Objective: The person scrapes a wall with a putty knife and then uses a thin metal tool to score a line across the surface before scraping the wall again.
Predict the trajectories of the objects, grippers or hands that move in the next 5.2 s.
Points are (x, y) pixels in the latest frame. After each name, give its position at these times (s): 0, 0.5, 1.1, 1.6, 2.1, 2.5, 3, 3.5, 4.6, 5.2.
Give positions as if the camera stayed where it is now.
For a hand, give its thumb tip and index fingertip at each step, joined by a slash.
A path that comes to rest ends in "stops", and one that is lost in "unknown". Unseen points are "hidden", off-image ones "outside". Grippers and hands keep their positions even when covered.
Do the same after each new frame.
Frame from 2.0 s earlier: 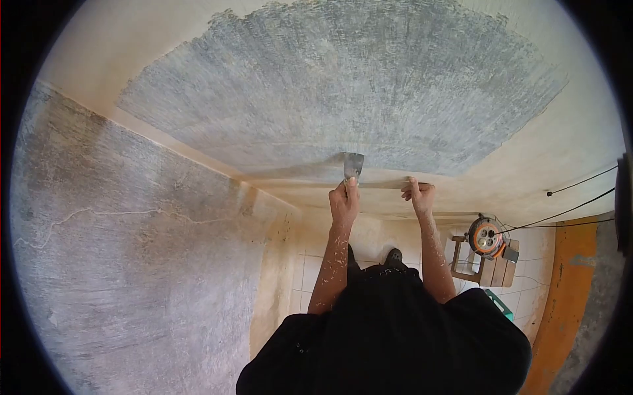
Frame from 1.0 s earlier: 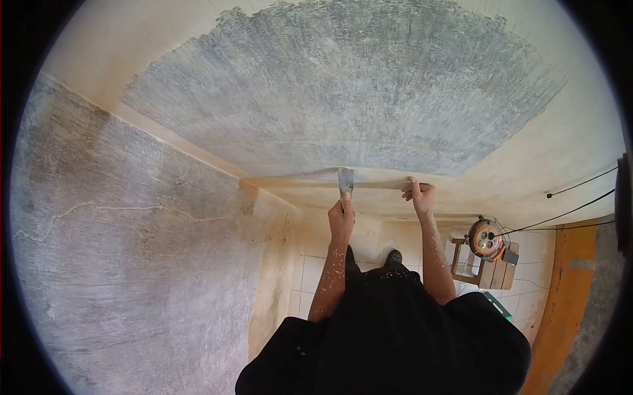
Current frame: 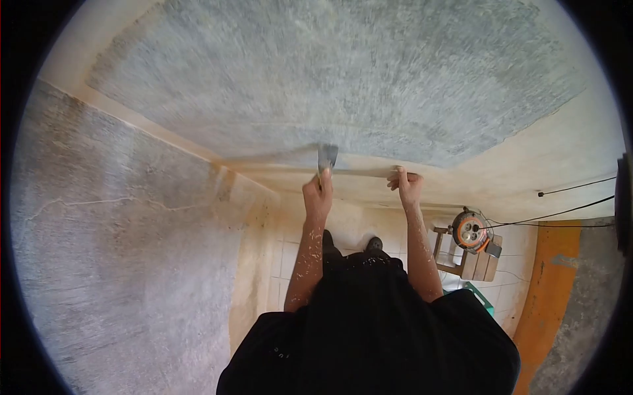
metal putty knife with yellow-green handle: (326, 165) (323, 177) (323, 175) (328, 173) (329, 174) (326, 177) (333, 177) (333, 175) (329, 184) (329, 182)
left hand: (327, 171)/(327, 188) (325, 185)/(328, 196) (326, 181)/(327, 191) (328, 181)/(328, 191) (332, 182)/(333, 188) (330, 184)/(332, 195) (334, 182)/(336, 196) (335, 183)/(338, 195) (332, 189)/(333, 202) (332, 188)/(332, 198)

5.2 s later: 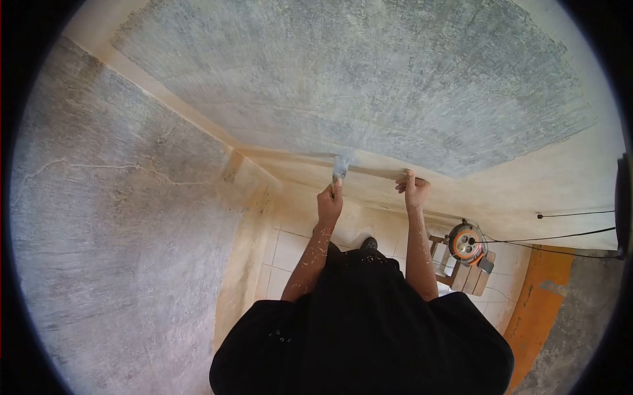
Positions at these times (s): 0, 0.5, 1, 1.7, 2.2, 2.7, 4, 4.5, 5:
metal putty knife with yellow-green handle: (338, 176) (344, 175) (348, 173) (349, 174) (350, 175) (347, 179) (348, 180) stops
left hand: (341, 182)/(339, 192) (343, 181)/(341, 192) (349, 179)/(347, 190) (349, 181)/(349, 197) (351, 182)/(349, 194) (349, 183)/(348, 196) stops

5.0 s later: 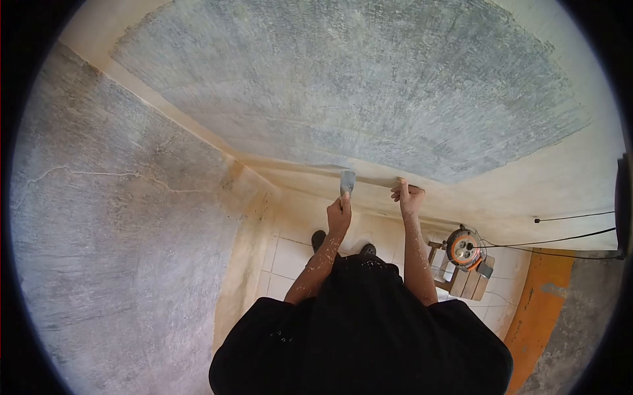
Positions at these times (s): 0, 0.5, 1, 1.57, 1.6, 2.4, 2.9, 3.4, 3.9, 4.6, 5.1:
metal putty knife with yellow-green handle: (346, 190) (349, 187) (348, 188) (347, 184) (346, 185) (350, 178) (346, 186) (345, 187) (344, 183) (358, 169) (351, 177)
left hand: (348, 194)/(347, 206) (351, 191)/(350, 200) (349, 193)/(349, 200) (349, 190)/(348, 199) (349, 190)/(349, 200) (351, 188)/(351, 196) (347, 191)/(346, 200) (347, 190)/(346, 201) (347, 191)/(346, 203) (356, 178)/(355, 186) (354, 179)/(352, 188)

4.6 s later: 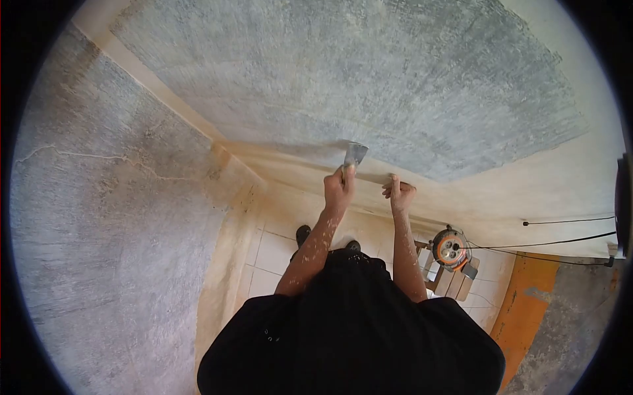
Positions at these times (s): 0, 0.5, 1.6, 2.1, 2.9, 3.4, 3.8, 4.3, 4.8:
metal putty knife with yellow-green handle: (351, 163) (344, 171) (335, 183) (332, 183) (341, 173) (339, 170) (337, 175) (343, 171) (337, 180)
left hand: (349, 171)/(347, 180) (347, 173)/(344, 182) (321, 180)/(318, 169) (234, 117)/(239, 117) (240, 120)/(243, 121) (241, 120)/(242, 121) (241, 122)/(242, 123) (239, 123)/(241, 124) (226, 75)/(244, 110)
right hand: (394, 178)/(386, 191) (394, 174)/(386, 186) (317, 188)/(316, 195) (312, 192)/(315, 200) (321, 182)/(323, 190) (317, 178)/(320, 186) (313, 184)/(318, 192) (318, 181)/(324, 186) (323, 187)/(323, 195)

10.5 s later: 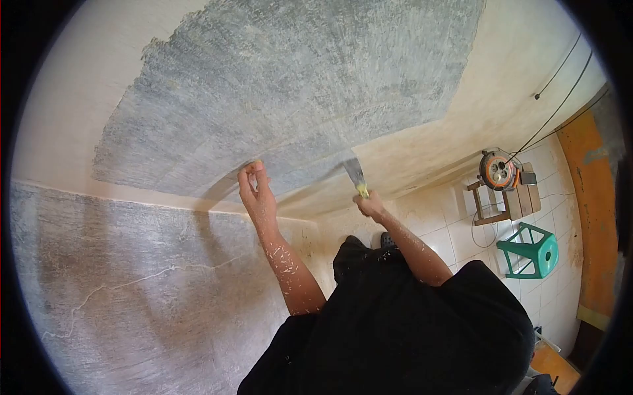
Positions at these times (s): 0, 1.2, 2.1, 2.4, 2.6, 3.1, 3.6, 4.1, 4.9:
metal putty knife with yellow-green handle: (359, 182) (358, 178) (358, 176) (360, 178) (356, 174) (355, 173) (346, 180) (329, 191) (336, 188)
left hand: (259, 164)/(261, 166) (259, 161)/(261, 165) (260, 163)/(262, 169) (260, 162)/(263, 168) (261, 164)/(263, 170) (261, 163)/(262, 167) (335, 194)/(333, 191) (337, 203)/(336, 205) (337, 192)/(337, 192)
right hand: (354, 198)/(360, 204) (354, 196)/(362, 201) (354, 195)/(363, 200) (354, 198)/(363, 202) (351, 198)/(359, 202) (351, 192)/(359, 197) (342, 200)/(348, 204) (368, 200)/(371, 182) (422, 116)/(458, 78)

